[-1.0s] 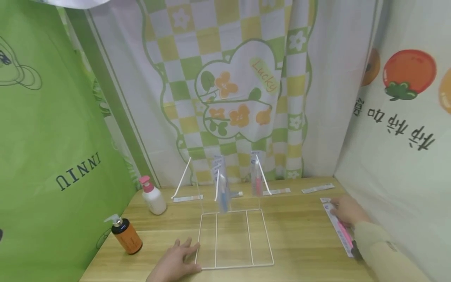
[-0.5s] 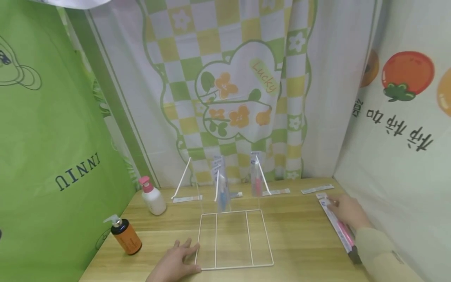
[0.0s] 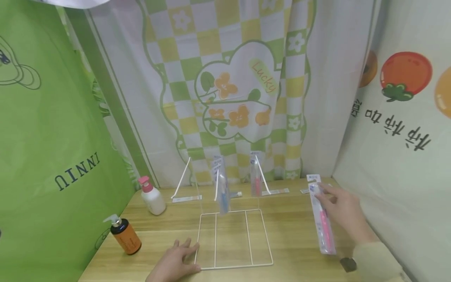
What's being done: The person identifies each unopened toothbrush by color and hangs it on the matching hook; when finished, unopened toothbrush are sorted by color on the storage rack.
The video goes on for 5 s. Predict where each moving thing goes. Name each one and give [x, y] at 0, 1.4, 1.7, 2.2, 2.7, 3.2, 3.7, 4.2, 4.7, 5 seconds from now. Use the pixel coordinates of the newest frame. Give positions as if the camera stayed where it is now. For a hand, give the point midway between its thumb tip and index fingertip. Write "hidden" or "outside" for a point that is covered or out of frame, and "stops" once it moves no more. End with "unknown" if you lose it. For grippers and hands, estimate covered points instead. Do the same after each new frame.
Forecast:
pink toothbrush in package: [321, 215] [269, 215] [264, 203] [259, 188] [258, 184] stops
right hand: [319, 188] [271, 200] [267, 189] [263, 175] [262, 171] [262, 170] [262, 170] [288, 173] [339, 194] [348, 209]

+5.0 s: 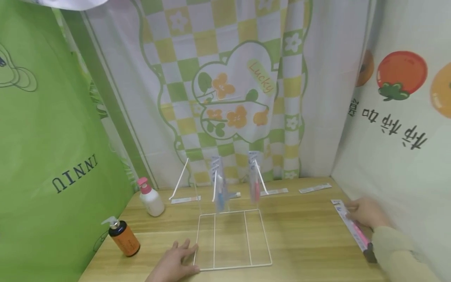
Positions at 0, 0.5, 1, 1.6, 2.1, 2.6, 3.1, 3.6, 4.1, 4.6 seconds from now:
pink toothbrush in package: [354, 228] [354, 228] [353, 227] [343, 220] [322, 216] [298, 228] [283, 228] [275, 225] [266, 203] [261, 192]
right hand: [346, 208] [343, 207] [344, 207] [334, 192] [314, 190] [290, 205] [275, 209] [269, 205] [263, 187] [260, 176]

